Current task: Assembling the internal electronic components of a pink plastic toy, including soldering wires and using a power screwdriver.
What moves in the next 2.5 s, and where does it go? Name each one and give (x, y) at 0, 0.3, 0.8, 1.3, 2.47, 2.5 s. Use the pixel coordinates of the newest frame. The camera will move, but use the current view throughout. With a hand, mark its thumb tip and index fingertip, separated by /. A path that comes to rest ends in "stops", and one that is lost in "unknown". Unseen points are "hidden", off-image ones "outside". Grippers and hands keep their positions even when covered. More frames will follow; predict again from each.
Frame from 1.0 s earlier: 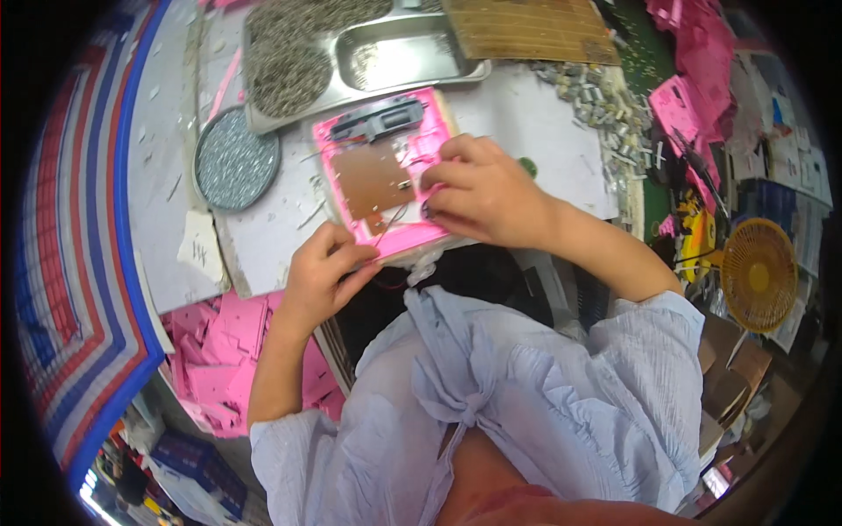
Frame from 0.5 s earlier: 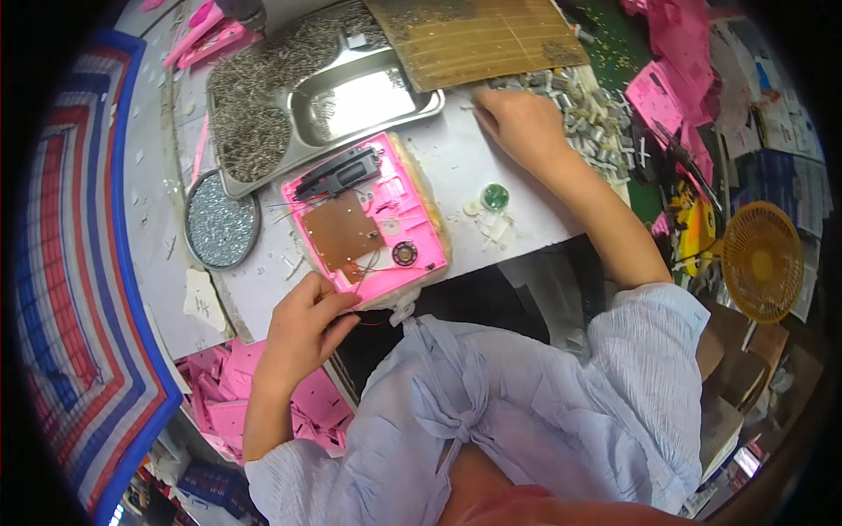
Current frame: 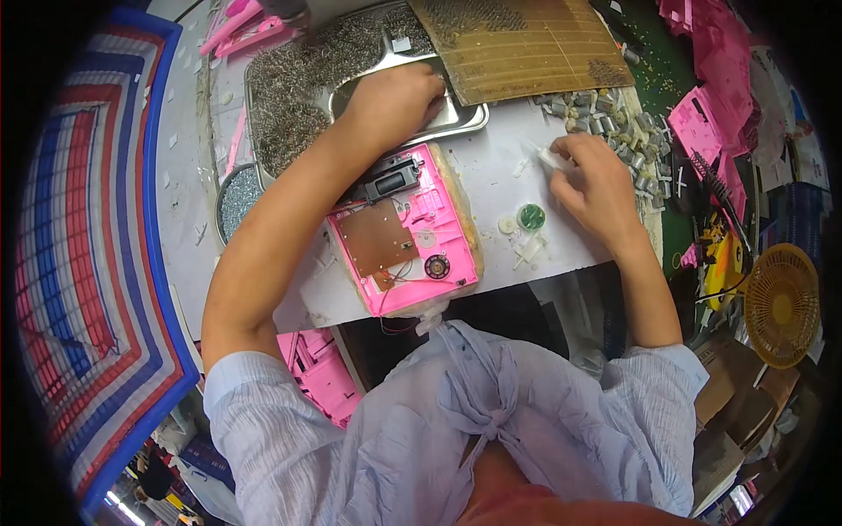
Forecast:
small white plastic piece: (551, 160) (560, 166) (456, 290) (464, 296) (520, 267) (519, 265)
small metal coil spring: hidden hidden (432, 290) (442, 298) (490, 266) (488, 263)
left hand: (433, 103)/(429, 95) (402, 124)/(398, 112) (411, 287)/(433, 279) (422, 300)/(438, 290) (434, 225)/(426, 215) (434, 225)/(426, 215)
right hand: (562, 173)/(561, 154) (567, 186)/(563, 160) (484, 290)/(467, 277) (495, 297)/(471, 288) (532, 276)/(525, 253) (531, 274)/(524, 250)

